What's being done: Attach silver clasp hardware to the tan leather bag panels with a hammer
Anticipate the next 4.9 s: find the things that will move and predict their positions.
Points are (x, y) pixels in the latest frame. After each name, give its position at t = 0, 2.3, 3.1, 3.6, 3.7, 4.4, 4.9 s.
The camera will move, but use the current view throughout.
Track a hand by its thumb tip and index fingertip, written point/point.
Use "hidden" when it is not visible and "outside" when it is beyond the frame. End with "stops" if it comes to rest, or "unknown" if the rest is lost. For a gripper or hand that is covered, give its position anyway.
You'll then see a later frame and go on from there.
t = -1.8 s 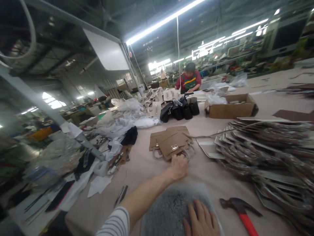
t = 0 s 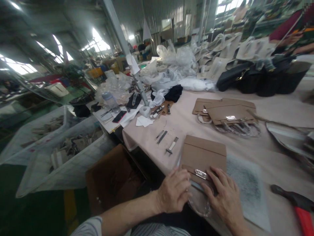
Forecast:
tan leather bag panel with handle and silver clasp: (203, 164) (212, 165) stops
metal pronged punch tool: (172, 146) (173, 145) (186, 152) (186, 153) (186, 154) (189, 155) (191, 160)
left hand: (191, 193)/(191, 183) (176, 149)/(171, 147) (192, 159)/(189, 152) (192, 159)/(192, 158) (192, 161)/(192, 159) (193, 162)/(194, 161) (194, 165)/(195, 163)
right hand: (205, 183)/(207, 171) (215, 187)/(215, 174) stops

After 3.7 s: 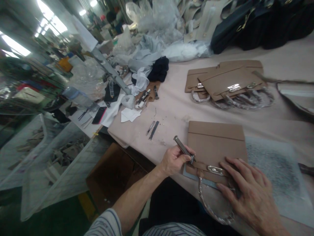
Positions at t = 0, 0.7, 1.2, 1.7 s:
metal pronged punch tool: (184, 149) (188, 149) (192, 157) (193, 153)

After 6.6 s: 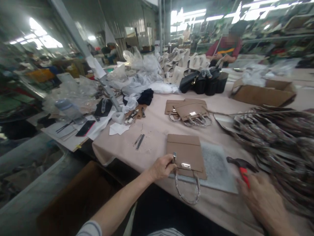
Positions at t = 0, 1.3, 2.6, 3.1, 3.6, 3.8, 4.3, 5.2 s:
metal pronged punch tool: (174, 160) (191, 159) (192, 160) (192, 158) (191, 157) (191, 157) (186, 153) (184, 152)
left hand: (175, 165)/(176, 163) (196, 164)/(197, 161) (197, 165)/(199, 163) (198, 164)/(198, 161) (198, 164)/(197, 161) (198, 163)/(198, 161) (195, 157)/(193, 158) (191, 155)/(191, 157)

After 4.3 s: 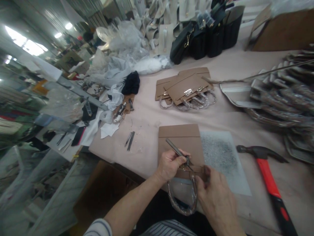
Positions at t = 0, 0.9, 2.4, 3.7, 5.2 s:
left hand: (187, 157)/(188, 155) (180, 156)/(184, 154) (184, 156)/(189, 156) (186, 162)/(189, 158) (187, 161)/(189, 159)
right hand: (201, 174)/(204, 169) (200, 166)/(209, 167) (194, 177)/(190, 169) (190, 180)/(186, 167) (190, 175)/(193, 179)

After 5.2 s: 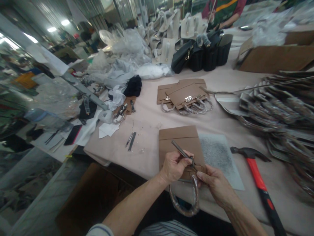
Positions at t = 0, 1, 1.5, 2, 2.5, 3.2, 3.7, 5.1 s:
metal pronged punch tool: (183, 153) (206, 165) (183, 149) (182, 153) (181, 151) (182, 152) (185, 151) (194, 159)
left hand: (192, 158)/(193, 157) (200, 168)/(204, 168) (190, 155)/(191, 154) (191, 158)/(191, 157) (191, 156)/(190, 155) (192, 158)/(191, 157) (192, 158)/(193, 156) (197, 167)/(198, 164)
right hand: (195, 172)/(196, 176) (196, 172)/(197, 172) (195, 173)/(192, 168) (196, 174)/(193, 169) (196, 173)/(193, 168) (197, 173)/(194, 168) (194, 172)/(193, 173) (240, 197)/(235, 191)

